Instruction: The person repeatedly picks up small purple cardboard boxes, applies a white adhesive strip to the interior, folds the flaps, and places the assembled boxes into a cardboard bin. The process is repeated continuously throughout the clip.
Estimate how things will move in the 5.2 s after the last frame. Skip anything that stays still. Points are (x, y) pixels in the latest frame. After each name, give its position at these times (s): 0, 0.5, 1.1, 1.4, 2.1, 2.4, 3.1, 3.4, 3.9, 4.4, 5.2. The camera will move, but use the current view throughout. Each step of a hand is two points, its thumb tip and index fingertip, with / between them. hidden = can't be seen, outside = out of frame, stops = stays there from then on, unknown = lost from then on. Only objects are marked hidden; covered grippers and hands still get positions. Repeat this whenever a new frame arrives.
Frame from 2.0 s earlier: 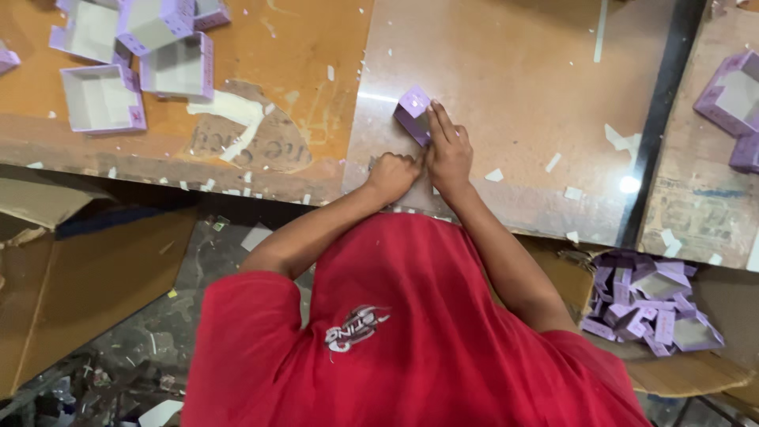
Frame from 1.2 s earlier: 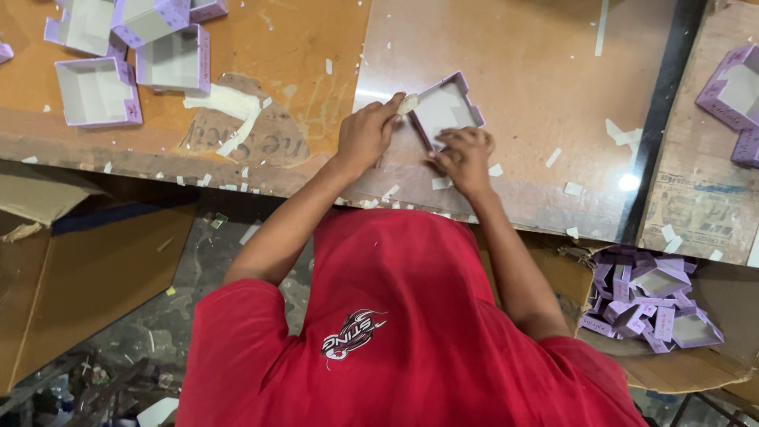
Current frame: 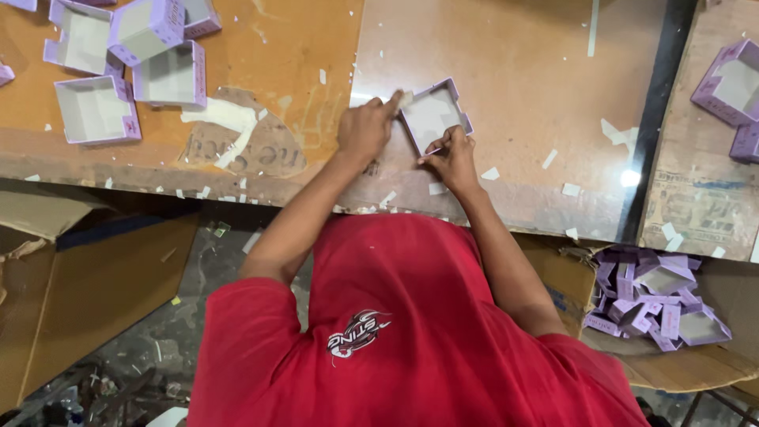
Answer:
small white folding tool: (404, 101) (381, 94) (411, 110) (382, 76) (339, 6) (354, 1) (390, 99) (369, 132) (394, 123) (387, 121) (373, 118)
small purple cardboard box: (435, 119) (427, 111) (409, 120) (403, 120) (611, 293) hidden hidden hidden hidden hidden hidden
small purple cardboard box: hidden hidden hidden hidden outside outside (405, 124) (400, 111) (409, 100) (399, 95) (420, 112)
left hand: (387, 115)/(397, 92) (365, 116)/(378, 90) (403, 137)/(408, 104) (371, 108)/(382, 79) (342, 24)/outside (347, 11)/(341, 2) (406, 114)/(396, 116) (371, 142)/(366, 134) (374, 142)/(386, 115) (387, 150)/(394, 136) (355, 136)/(363, 108)
right hand: (420, 153)/(443, 140) (412, 155)/(426, 129) (430, 140)/(418, 145) (427, 146)/(417, 150) (607, 269)/(618, 278) (581, 270)/(612, 281) (409, 150)/(441, 115) (414, 119)/(433, 94) (429, 105)/(427, 74) (414, 113)/(407, 64) (429, 121)/(450, 85)

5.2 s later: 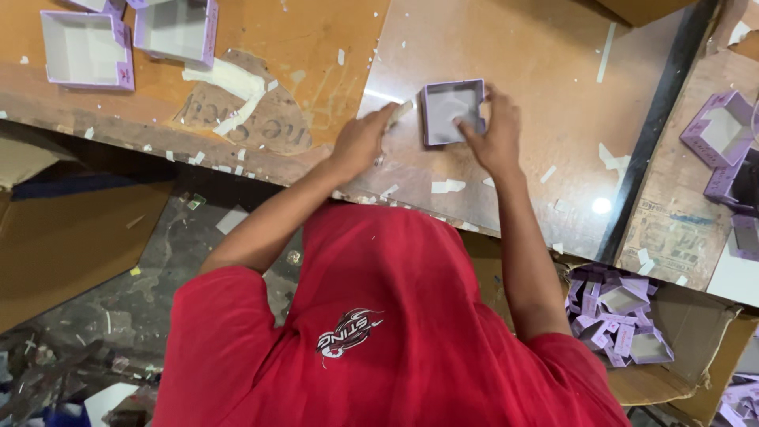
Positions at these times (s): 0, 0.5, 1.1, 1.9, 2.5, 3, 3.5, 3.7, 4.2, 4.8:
small white folding tool: (402, 111) (437, 82) (437, 136) (456, 86) (470, 115) (400, 93) (394, 81) (398, 78) (401, 68) (398, 69)
small purple cardboard box: (454, 113) (459, 115) (452, 115) (444, 121) (441, 111) (519, 232) (684, 308) (653, 301) stops
small purple cardboard box: hidden hidden hidden hidden hidden hidden hidden hidden outside (451, 29)
left hand: (381, 127)/(394, 99) (427, 91)/(442, 69) (421, 146)/(439, 127) (435, 97)/(452, 72) (455, 128)/(474, 101) (394, 102)/(388, 83) (392, 92)/(380, 75) (392, 89)/(384, 73) (394, 86)/(384, 68) (390, 86)/(379, 66)
right hand: (458, 123)/(484, 90) (427, 146)/(433, 137) (428, 150)/(448, 141) (462, 142)/(445, 148) (456, 140)/(442, 140) (551, 245)/(546, 242) (647, 282)/(666, 298) (588, 206)/(594, 204) outside (439, 74)/(447, 66)

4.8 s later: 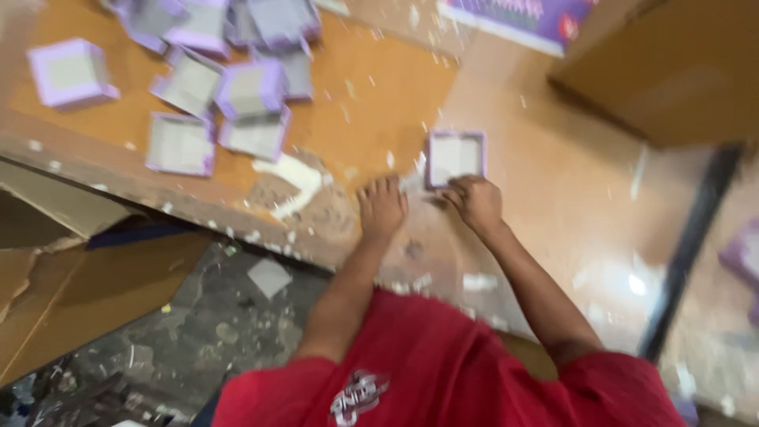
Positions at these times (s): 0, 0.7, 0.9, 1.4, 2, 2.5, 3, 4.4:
small white folding tool: (409, 183) (410, 196) (423, 226) hidden hidden (453, 241) (459, 224) (408, 148)
small purple cardboard box: (457, 160) (468, 209) (483, 217) (472, 241) (476, 237) (479, 250) (478, 248) (595, 412)
left hand: (401, 196)/(392, 179) (397, 207)/(397, 188) (416, 240)/(417, 224) (432, 215)/(433, 206) (435, 214)/(437, 206) (435, 249)/(446, 238) (441, 246)/(463, 225) (409, 160)/(400, 143)
right hand: (447, 190)/(454, 183) (501, 206)/(495, 188) (510, 224)/(505, 199) (481, 252)/(482, 218) (487, 251)/(485, 216) (499, 249)/(528, 232) (445, 272)/(461, 267) (616, 426)/(614, 417)

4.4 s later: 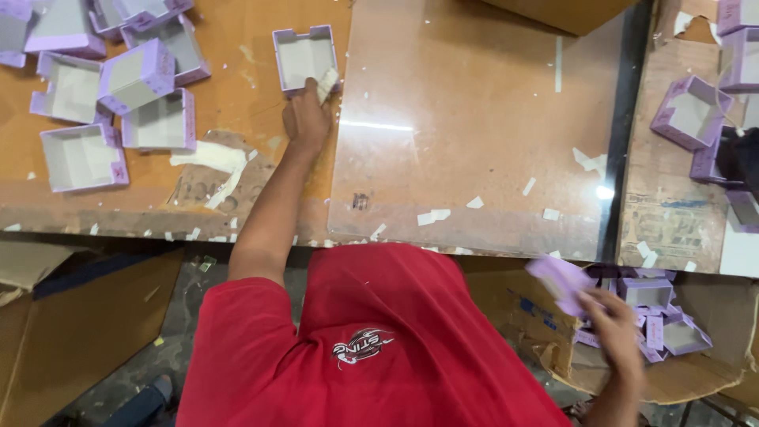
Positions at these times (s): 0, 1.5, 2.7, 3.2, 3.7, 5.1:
small white folding tool: (326, 84) hidden hidden (386, 168) (422, 190) (417, 142)
small purple cardboard box: (306, 61) (421, 177) (435, 169) (432, 170) (434, 165) (416, 172)
left hand: (331, 97)/(316, 81) (392, 187)/(397, 169) (400, 200)/(409, 183) (373, 178)/(381, 164) (401, 196)/(411, 180) (407, 153)/(409, 134)
right hand: (585, 294)/(583, 289) (426, 190)/(429, 160) (433, 185)/(440, 155) (419, 196)/(438, 178) (407, 207)/(423, 196) (426, 186)/(419, 189)

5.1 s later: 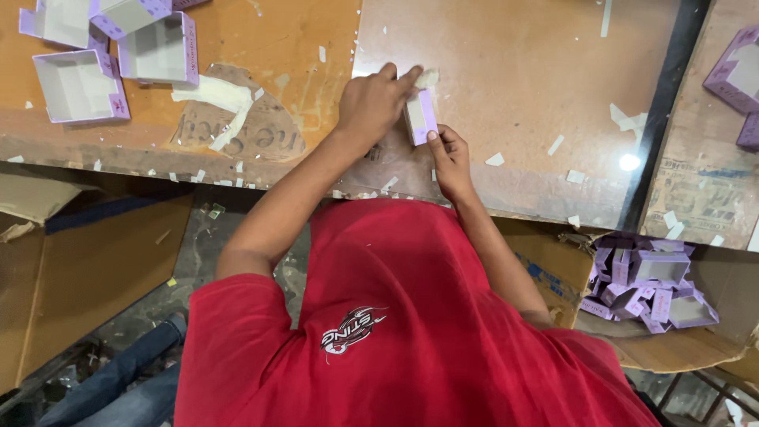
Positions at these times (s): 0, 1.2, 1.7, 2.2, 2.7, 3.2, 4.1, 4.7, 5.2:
small white folding tool: (425, 79) (346, 79) (335, 73) (323, 80) (315, 78) (324, 81) (320, 79) (321, 78) (315, 82)
small purple cardboard box: (421, 115) (516, 234) (690, 307) hidden hidden hidden hidden hidden hidden
left hand: (412, 92)/(416, 69) (340, 92)/(334, 70) (330, 92)/(322, 70) (321, 96)/(308, 75) (316, 99)/(301, 80) (321, 102)/(307, 84) (319, 96)/(304, 78) (318, 93)/(304, 77) (315, 100)/(301, 79)
right hand: (433, 132)/(424, 136) (547, 235)/(539, 239) (662, 286)/(697, 308) (493, 161)/(498, 155) (536, 131)/(542, 111) (476, 158)/(477, 150) (403, 120)/(409, 121) (416, 141)/(422, 139) (412, 141)/(420, 140)

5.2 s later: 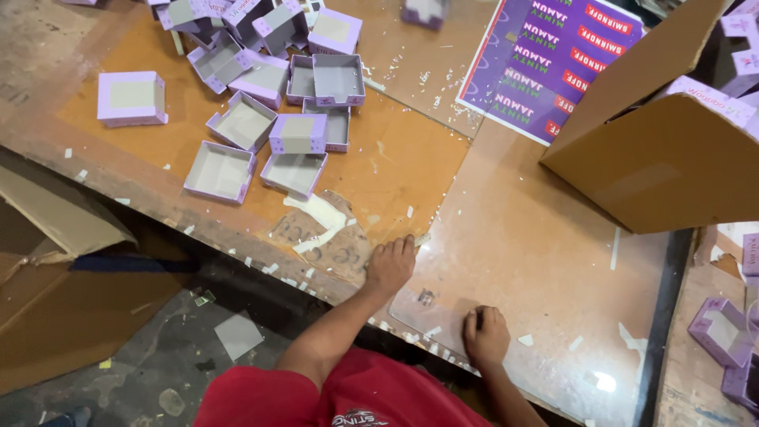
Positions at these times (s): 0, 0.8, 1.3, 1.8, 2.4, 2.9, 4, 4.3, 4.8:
small white folding tool: (417, 241) (418, 236) (417, 239) (426, 243) (473, 291) hidden (497, 274) (490, 292) (486, 291)
small purple cardboard box: (425, 9) (425, 9) (466, 95) (512, 273) (557, 299) (559, 301) (544, 316) (538, 315) (536, 321)
left hand: (411, 253)/(408, 236) (409, 250)/(406, 234) (410, 252)/(407, 237) (422, 254)/(417, 241) (454, 299)/(466, 286) (460, 312)/(473, 302) (486, 276)/(496, 266) (474, 293)/(488, 286) (471, 293)/(484, 283)
right hand: (472, 312)/(477, 313) (443, 229)/(447, 224) (443, 132)/(446, 127) (500, 290)/(509, 275) (514, 308)/(529, 275) (511, 309)/(522, 273) (471, 320)/(480, 316) (469, 316)/(487, 322) (466, 321)/(489, 330)

